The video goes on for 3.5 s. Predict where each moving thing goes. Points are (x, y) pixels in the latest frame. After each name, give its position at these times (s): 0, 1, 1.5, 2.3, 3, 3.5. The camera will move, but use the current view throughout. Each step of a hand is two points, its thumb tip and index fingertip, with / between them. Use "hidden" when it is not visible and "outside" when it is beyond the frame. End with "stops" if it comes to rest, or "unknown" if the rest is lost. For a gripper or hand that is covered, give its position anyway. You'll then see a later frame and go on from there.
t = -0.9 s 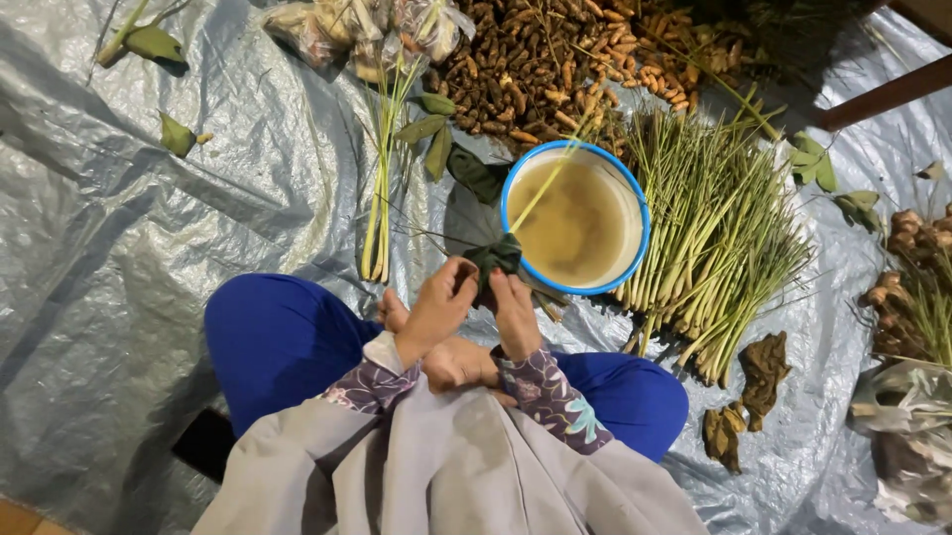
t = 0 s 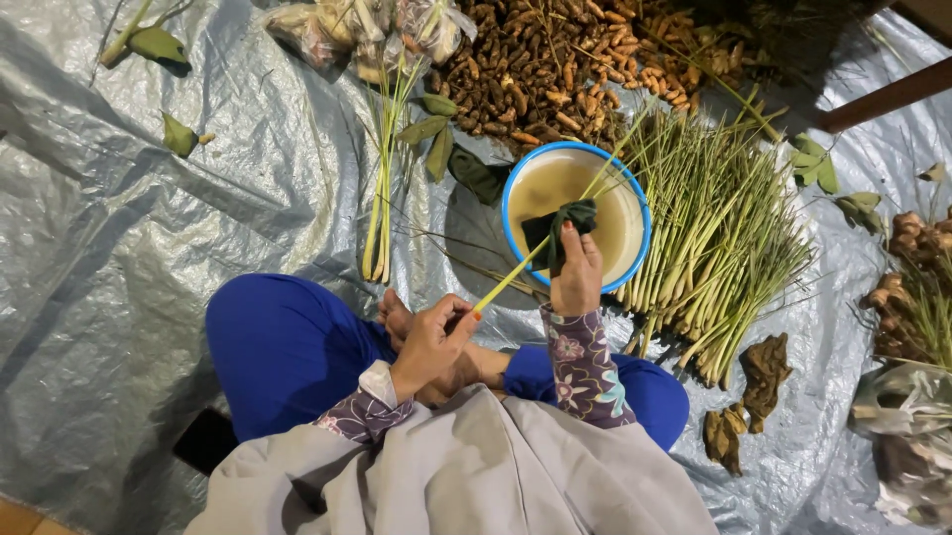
dark green cloth: (562, 230) (661, 200) (685, 217) (513, 292) (447, 243) (436, 255)
lemongrass stalk: (538, 248) (533, 261) (402, 188) (384, 177) (386, 187) (386, 187)
left hand: (476, 314)/(474, 310) (438, 326)/(435, 320) (393, 253)/(399, 258) (393, 232)/(377, 228) (442, 222)/(452, 226) (430, 236)/(437, 242)
right hand: (567, 221)/(565, 220) (666, 194)/(663, 188) (697, 220)/(698, 207) (515, 292)/(514, 283) (493, 270)/(497, 248) (491, 257)/(491, 246)

